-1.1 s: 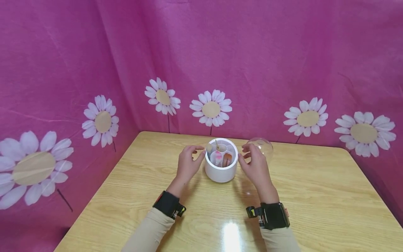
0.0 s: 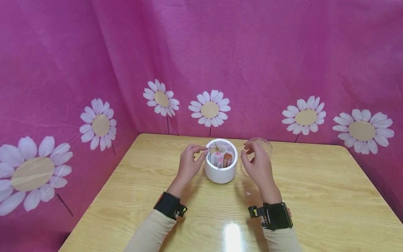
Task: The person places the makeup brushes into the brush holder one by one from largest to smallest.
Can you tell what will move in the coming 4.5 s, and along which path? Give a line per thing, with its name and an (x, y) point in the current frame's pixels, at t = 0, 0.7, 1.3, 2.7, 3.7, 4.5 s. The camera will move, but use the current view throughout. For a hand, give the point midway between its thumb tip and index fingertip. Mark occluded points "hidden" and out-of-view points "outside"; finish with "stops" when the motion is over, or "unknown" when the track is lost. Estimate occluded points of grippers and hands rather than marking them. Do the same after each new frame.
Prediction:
clear dome lid: (259, 156) (256, 155) (257, 136) (223, 145) (221, 148) (222, 148)
left hand: (209, 149) (217, 151) (216, 151) (216, 146) (228, 132) (231, 131)
right hand: (245, 147) (257, 145) (259, 129) (228, 131) (218, 124) (222, 125)

